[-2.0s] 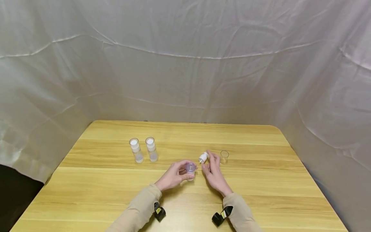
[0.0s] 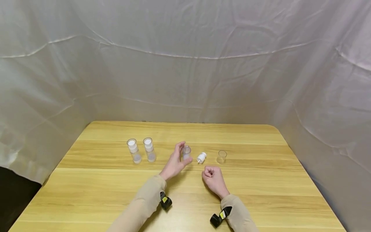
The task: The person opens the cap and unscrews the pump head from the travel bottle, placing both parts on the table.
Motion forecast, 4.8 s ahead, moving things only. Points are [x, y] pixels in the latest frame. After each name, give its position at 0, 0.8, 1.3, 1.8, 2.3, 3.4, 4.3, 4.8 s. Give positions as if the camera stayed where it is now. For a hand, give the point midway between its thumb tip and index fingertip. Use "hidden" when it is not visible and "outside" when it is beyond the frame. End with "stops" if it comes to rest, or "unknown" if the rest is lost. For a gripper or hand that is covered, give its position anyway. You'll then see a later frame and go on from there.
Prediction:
clear travel bottle body: [151, 155] [151, 155] [151, 155] [151, 155] [151, 155] [157, 158] [186, 176] [189, 179]
clear plastic cap: [148, 142] [148, 142] [148, 142] [148, 142] [148, 142] [154, 145] [186, 164] [190, 167]
white pump head: [148, 146] [148, 146] [148, 146] [148, 146] [148, 146] [155, 149] [186, 167] [190, 169]
left hand: [189, 150] [180, 150] [155, 147] [153, 148] [153, 148] [162, 153] [191, 172] [195, 175]
right hand: [208, 176] [209, 177] [208, 177] [208, 176] [208, 177] [200, 169] [199, 162] [190, 170]

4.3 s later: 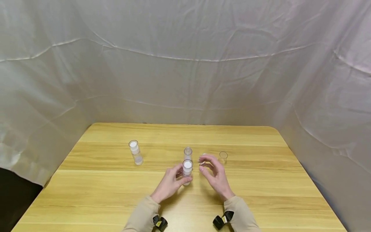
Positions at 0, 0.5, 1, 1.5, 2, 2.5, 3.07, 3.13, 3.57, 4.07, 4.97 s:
clear plastic cap: [188, 164] [192, 167] [192, 168] [192, 167] [198, 161] [214, 152] [230, 149] [230, 149] [231, 157] [229, 165] [228, 170]
left hand: [192, 173] [196, 176] [197, 177] stops
right hand: [201, 163] [191, 171] [191, 172] [192, 171] [196, 164] [212, 155] [228, 149] [228, 149] [230, 156] [230, 165] [228, 170]

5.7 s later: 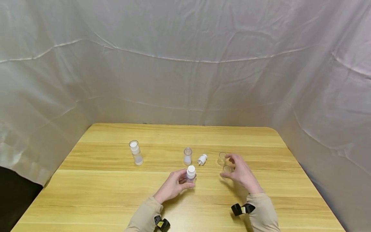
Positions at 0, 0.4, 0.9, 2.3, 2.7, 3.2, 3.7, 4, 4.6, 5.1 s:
right hand: [224, 166] [205, 161] [190, 170] stops

